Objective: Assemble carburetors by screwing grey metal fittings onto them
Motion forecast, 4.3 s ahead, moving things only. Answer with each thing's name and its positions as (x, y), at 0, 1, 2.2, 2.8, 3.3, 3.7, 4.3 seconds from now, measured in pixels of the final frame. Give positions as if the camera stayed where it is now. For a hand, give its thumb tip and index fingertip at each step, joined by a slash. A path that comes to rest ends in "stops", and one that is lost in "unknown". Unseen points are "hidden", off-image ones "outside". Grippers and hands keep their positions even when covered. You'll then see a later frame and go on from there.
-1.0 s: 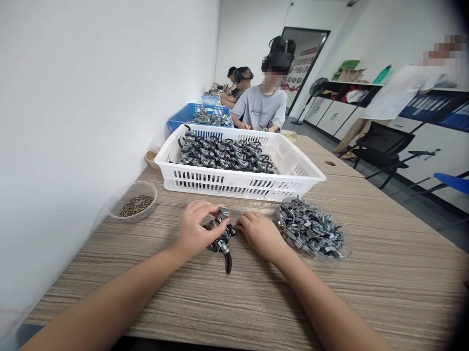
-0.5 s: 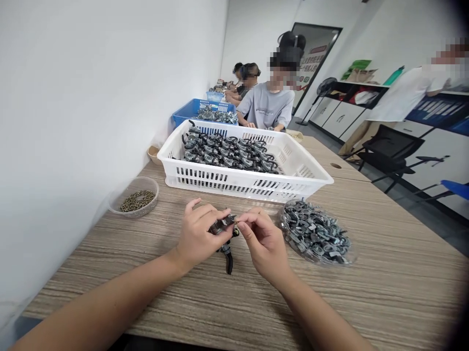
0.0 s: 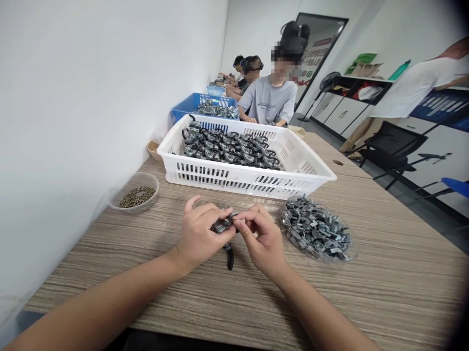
metal carburetor with black hose: (224, 233) (223, 234) (227, 241) (226, 228) (230, 240) (234, 240) (232, 236)
grey metal fitting: (232, 217) (232, 216) (239, 220) (246, 216) (249, 219) (249, 218) (248, 224)
left hand: (231, 219)/(231, 214) (229, 218)/(232, 214) (233, 225)/(242, 223) (235, 226)/(229, 205) (238, 261)/(233, 221) (245, 260)/(231, 226) (237, 244)/(229, 223)
right hand: (237, 220)/(233, 219) (236, 223)/(232, 221) (237, 230)/(238, 220) (244, 222)/(247, 216) (248, 221)/(250, 217) (247, 224)/(249, 220) (252, 228)/(251, 224)

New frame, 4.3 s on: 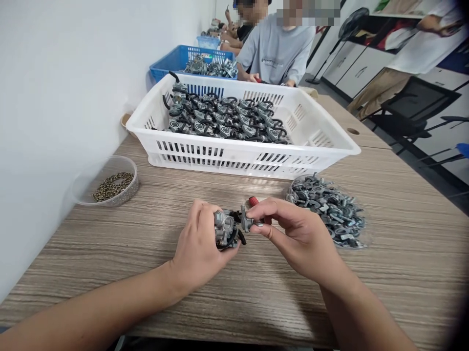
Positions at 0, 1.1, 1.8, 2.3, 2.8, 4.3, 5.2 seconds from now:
metal carburetor with black hose: (226, 230) (227, 229) (229, 228) (229, 229) (229, 228) (219, 221) (221, 222)
grey metal fitting: (245, 219) (242, 225) (241, 229) (238, 230) (238, 231) (219, 211) (223, 213)
left hand: (232, 238)/(222, 216) (229, 236)/(224, 215) (230, 234)/(227, 216) (230, 233)/(225, 217) (225, 233)/(223, 216) (229, 235)/(212, 211) (231, 239)/(213, 213)
right hand: (250, 224)/(249, 219) (246, 231)/(245, 223) (244, 235)/(243, 229) (242, 236)/(244, 230) (241, 237)/(242, 228) (221, 211)/(220, 206) (230, 218)/(223, 209)

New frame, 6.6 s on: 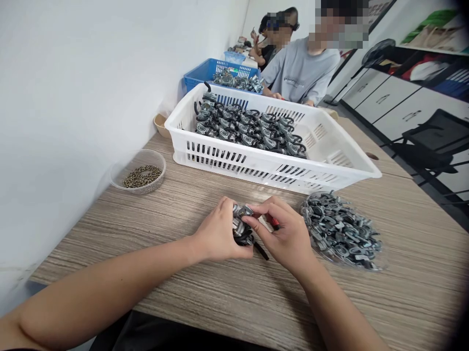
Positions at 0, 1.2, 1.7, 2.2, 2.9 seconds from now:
metal carburetor with black hose: (241, 227) (249, 232) stops
left hand: (250, 247)/(238, 213) (251, 218)/(245, 205) (257, 218)/(260, 205) (256, 220)/(252, 212) (255, 222)/(251, 212)
right hand: (246, 216)/(246, 209) (257, 221)/(254, 211) (258, 220)/(256, 211) (259, 219)/(254, 211) (272, 209)/(279, 202)

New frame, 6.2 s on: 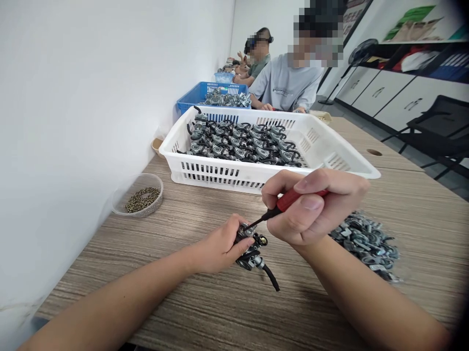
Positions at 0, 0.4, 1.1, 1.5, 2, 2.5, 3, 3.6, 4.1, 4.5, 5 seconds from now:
red-handled screwdriver: (284, 204) (269, 200) (284, 204) (283, 202) (281, 204) (283, 203) (279, 204) (286, 208) (285, 207) (281, 207) (280, 208)
right hand: (286, 193)/(274, 190) (271, 194)/(268, 185) (285, 213)/(282, 203) (275, 203)/(288, 197) (271, 211)/(284, 199) (275, 213)/(287, 201) (278, 207)/(287, 197) (292, 212)/(290, 206) (300, 208)/(296, 203) (275, 201)/(291, 199) (273, 197)/(292, 196)

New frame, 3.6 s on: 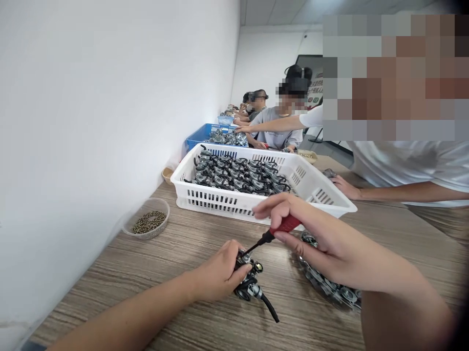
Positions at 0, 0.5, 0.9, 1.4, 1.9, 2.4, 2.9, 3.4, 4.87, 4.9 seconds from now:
right hand: (275, 234)/(273, 229) (280, 231)/(278, 227) (264, 226)/(276, 224) (262, 222)/(277, 222) (259, 221)/(274, 221) (267, 218)/(278, 224) (263, 221)/(274, 226) (267, 230)/(268, 224) (279, 241)/(265, 228) (283, 245)/(264, 230)

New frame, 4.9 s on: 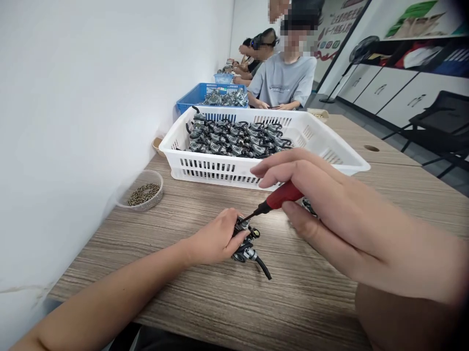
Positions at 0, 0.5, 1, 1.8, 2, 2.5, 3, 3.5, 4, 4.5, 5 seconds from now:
red-handled screwdriver: (272, 202) (274, 201) (277, 203) (278, 203) (278, 203) (271, 198) (274, 201) (274, 199) (264, 201) (257, 196) (286, 188)
left hand: (248, 233)/(244, 224) (248, 232)/(244, 225) (249, 232)/(244, 225) (249, 233)/(244, 226) (249, 233)/(244, 225) (249, 233)/(244, 225) (249, 233)/(245, 225) (248, 233)/(244, 226) (247, 231)/(240, 223) (245, 233)/(245, 213) (243, 230)/(249, 216)
right hand: (282, 206)/(260, 191) (270, 190)/(278, 189) (268, 203)/(287, 198) unknown

